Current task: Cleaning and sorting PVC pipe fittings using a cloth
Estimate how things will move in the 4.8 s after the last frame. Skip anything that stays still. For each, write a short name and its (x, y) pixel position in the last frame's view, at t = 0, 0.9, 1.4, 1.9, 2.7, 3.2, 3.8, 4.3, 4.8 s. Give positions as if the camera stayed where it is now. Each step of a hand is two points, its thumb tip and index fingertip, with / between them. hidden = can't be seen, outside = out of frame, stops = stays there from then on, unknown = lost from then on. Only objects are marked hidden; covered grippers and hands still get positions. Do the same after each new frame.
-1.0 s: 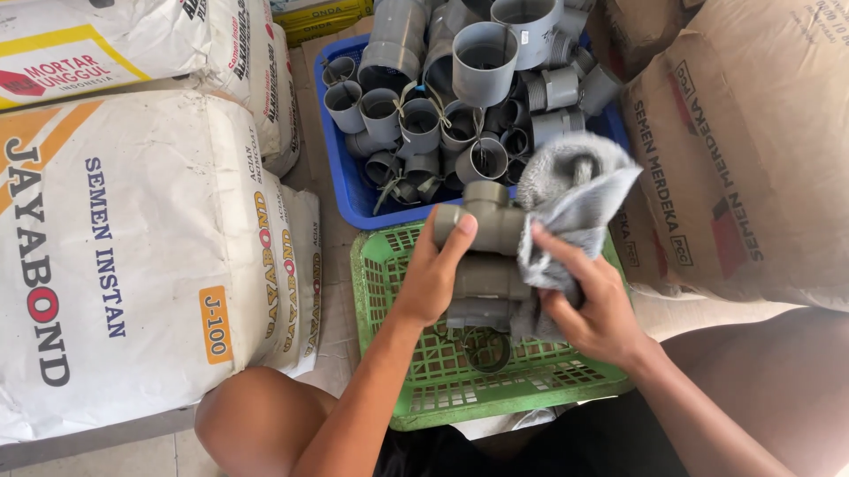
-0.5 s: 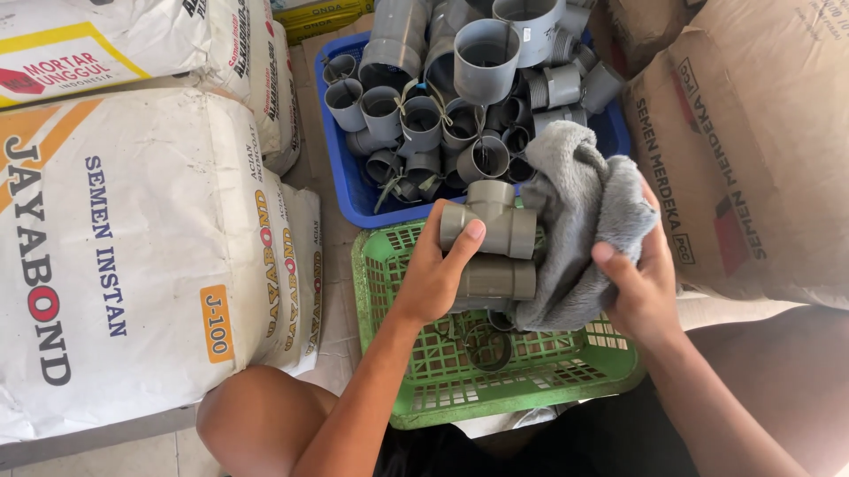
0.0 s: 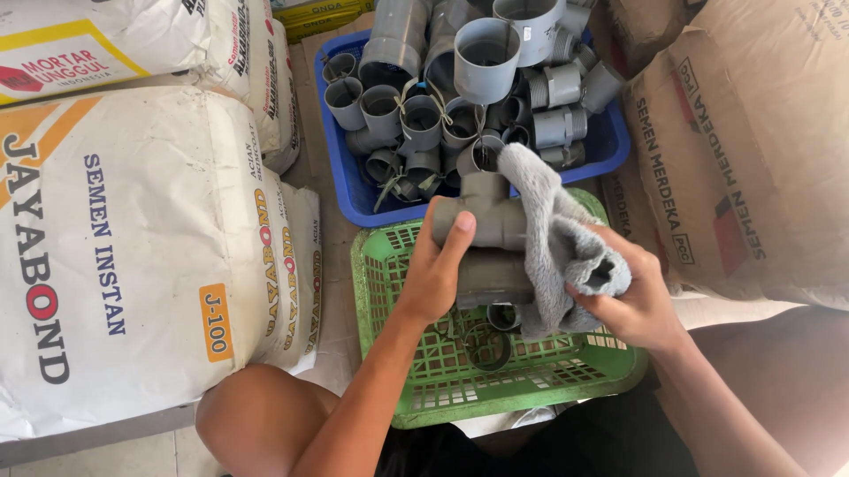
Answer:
grey cleaning cloth: (560, 245) (572, 269) (559, 291) (594, 241) (532, 245) (548, 216) (563, 219) (583, 230) (573, 275)
bunch of grey PVC tee fittings: (484, 252) (475, 252) (495, 267) (491, 257) (506, 279) (515, 292) (519, 289) (536, 242) (517, 245)
left hand: (469, 220)/(478, 227) (448, 203)/(464, 192) (489, 239)/(486, 244) (481, 216)/(473, 230) (474, 223)/(472, 193) (545, 277)/(511, 207) (526, 261)/(509, 208) (499, 255)/(507, 223) (488, 271)/(492, 226)
right hand: (571, 282)/(563, 241) (589, 280)/(575, 242) (542, 319)/(539, 291) (587, 267)/(597, 236) (520, 273)/(566, 184) (532, 266)/(564, 208) (553, 248)/(589, 203) (578, 223)/(614, 182) (598, 208)/(633, 169)

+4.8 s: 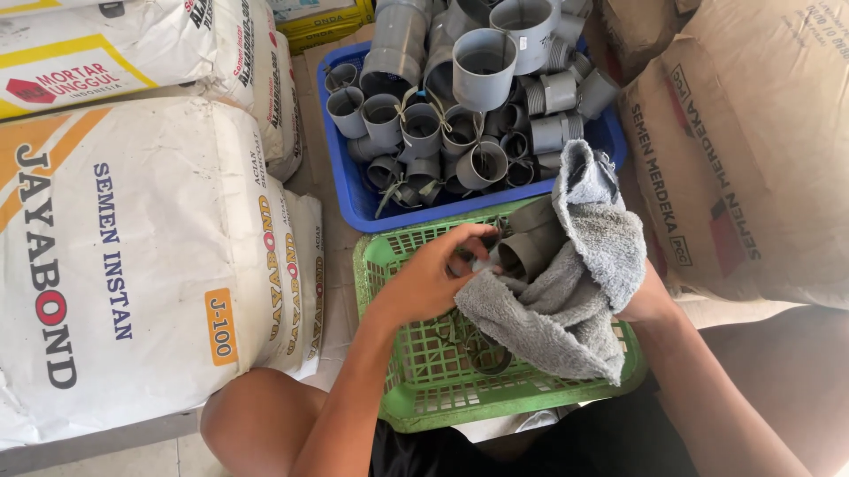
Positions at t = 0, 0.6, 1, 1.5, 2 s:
grey cleaning cloth: (570, 278) (573, 224) (623, 192) (547, 285) (541, 313)
bunch of grey PVC tee fittings: (515, 249) (502, 260) (477, 243) (465, 244) (462, 254)
left hand: (487, 275)/(491, 230) (494, 236)/(503, 216) (455, 222)/(468, 192) (433, 219)/(450, 188) (434, 207)/(434, 197)
right hand: (594, 212)/(627, 174) (602, 220)/(637, 187) (618, 219)/(667, 174) (558, 242)/(555, 252) (529, 296)/(503, 269)

